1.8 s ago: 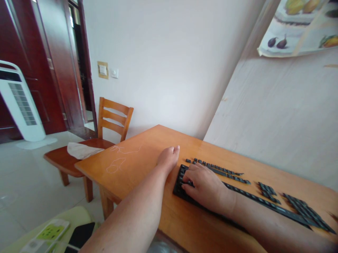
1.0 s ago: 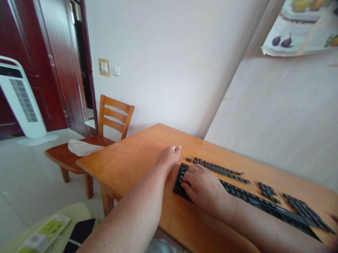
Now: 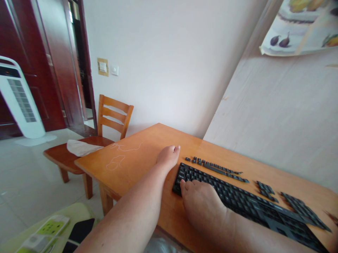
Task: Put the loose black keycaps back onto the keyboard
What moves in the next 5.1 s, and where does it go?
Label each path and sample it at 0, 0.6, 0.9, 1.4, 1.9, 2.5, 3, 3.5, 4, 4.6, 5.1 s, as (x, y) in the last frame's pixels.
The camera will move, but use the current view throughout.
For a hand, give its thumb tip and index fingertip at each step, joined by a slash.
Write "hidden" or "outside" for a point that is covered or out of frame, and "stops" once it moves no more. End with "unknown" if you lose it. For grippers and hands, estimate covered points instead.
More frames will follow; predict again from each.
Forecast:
right hand: (189, 198)/(182, 187) (205, 164)/(200, 165) (197, 181)/(186, 181) (198, 188)/(188, 190) (196, 190)/(188, 193) (184, 186)/(188, 187) (185, 185)/(188, 190) (186, 184)/(190, 191) (188, 187)/(187, 186) (187, 184)/(187, 184) (192, 186)/(184, 187)

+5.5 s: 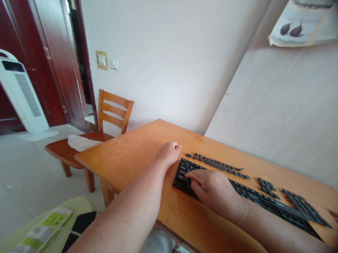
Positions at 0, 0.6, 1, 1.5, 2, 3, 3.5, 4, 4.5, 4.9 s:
wide black keycap: hidden hidden hidden hidden hidden hidden hidden (196, 168) (201, 159) (201, 159)
left hand: (180, 146)/(178, 152) (180, 147)/(178, 152) (180, 147)/(178, 152) (181, 146)/(179, 152) (181, 147)/(178, 153) (181, 147)/(179, 153) (181, 147)/(179, 152) (184, 145)/(182, 151) (202, 153)/(201, 157) (202, 156)/(201, 158)
right hand: (195, 182)/(186, 183) (194, 182)/(184, 182) (195, 181)/(185, 181) (187, 181)/(192, 184) (186, 180)/(190, 184) (185, 181)/(190, 184) (187, 179)/(190, 186) (200, 169)/(201, 181) (204, 164)/(204, 176) (203, 162)/(201, 172)

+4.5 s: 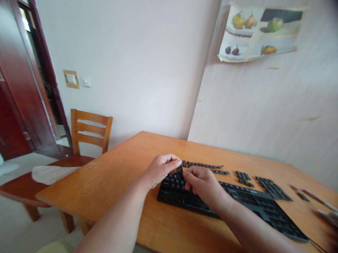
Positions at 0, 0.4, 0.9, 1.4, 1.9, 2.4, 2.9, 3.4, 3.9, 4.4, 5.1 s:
wide black keycap: (181, 167) (181, 167) (179, 167) (179, 166) (180, 167) (179, 165) (180, 168) (179, 170) (175, 185) (172, 190) (171, 190)
left hand: (181, 162)/(181, 165) (181, 165)/(181, 166) (179, 162)/(180, 163) (177, 163)/(181, 163) (177, 164)/(179, 163) (177, 161)/(179, 162) (178, 165)/(177, 165) (177, 162)/(177, 163) (171, 157)/(170, 159) (170, 158)/(170, 160) (170, 160)/(170, 161)
right hand: (184, 172)/(186, 183) (183, 170)/(183, 180) (183, 169)/(183, 177) (183, 168)/(184, 176) (185, 167)/(182, 172) (183, 169)/(182, 168) (185, 173)/(183, 169) (183, 174)/(182, 172) (176, 188)/(174, 186) (174, 192)/(171, 191) (173, 192)/(170, 191)

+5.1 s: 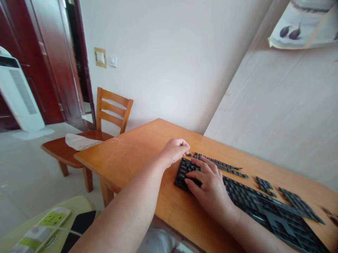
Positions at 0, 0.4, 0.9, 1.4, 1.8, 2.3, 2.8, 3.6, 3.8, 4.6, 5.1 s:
left hand: (189, 149)/(189, 150) (189, 149)/(189, 151) (189, 150)/(189, 151) (188, 150)/(189, 153) (189, 150)/(189, 153) (189, 151)/(189, 153) (189, 152)/(189, 155) (189, 153)/(189, 155) (189, 153)/(189, 155) (189, 157)/(189, 160) (183, 147)/(182, 149)

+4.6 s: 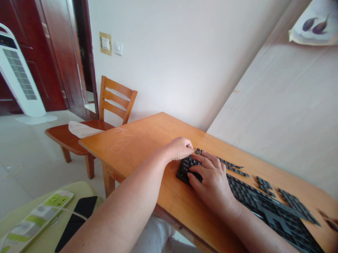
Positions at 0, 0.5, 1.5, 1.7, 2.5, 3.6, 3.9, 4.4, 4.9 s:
left hand: (192, 151)/(192, 155) (187, 141)/(186, 144) (182, 160)/(181, 162) (184, 163)/(182, 164) (182, 164)/(181, 164) stops
right hand: (193, 174)/(190, 174) (193, 172)/(191, 172) (190, 173)/(188, 172) (191, 173)/(189, 172) (197, 175)/(191, 175) (195, 177)/(192, 178) (194, 179)/(192, 181) (197, 175)/(194, 175) (197, 175)/(192, 176)

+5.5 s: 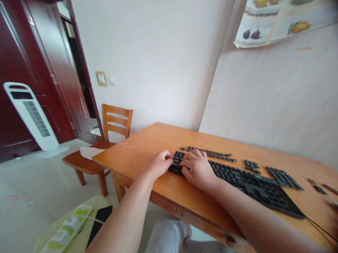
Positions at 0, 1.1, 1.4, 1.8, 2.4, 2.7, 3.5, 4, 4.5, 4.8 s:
black smartphone: (99, 226) (99, 226) (99, 226) (99, 226) (99, 226) (99, 226) (99, 226) (99, 226) (86, 241) hidden
left hand: (172, 162)/(173, 161) (172, 157)/(171, 160) (167, 151)/(166, 155) (166, 152)/(167, 156) (167, 152)/(166, 156) (167, 152)/(167, 156) (104, 222)/(108, 218) (105, 249)/(95, 242) (102, 250)/(91, 243) unknown
right hand: (184, 167)/(181, 169) (184, 166)/(182, 167) (192, 153)/(189, 152) (207, 140)/(205, 144) (204, 172)/(210, 181) (212, 187)/(217, 198) outside (139, 252)/outside (133, 250)/outside (131, 252)/outside

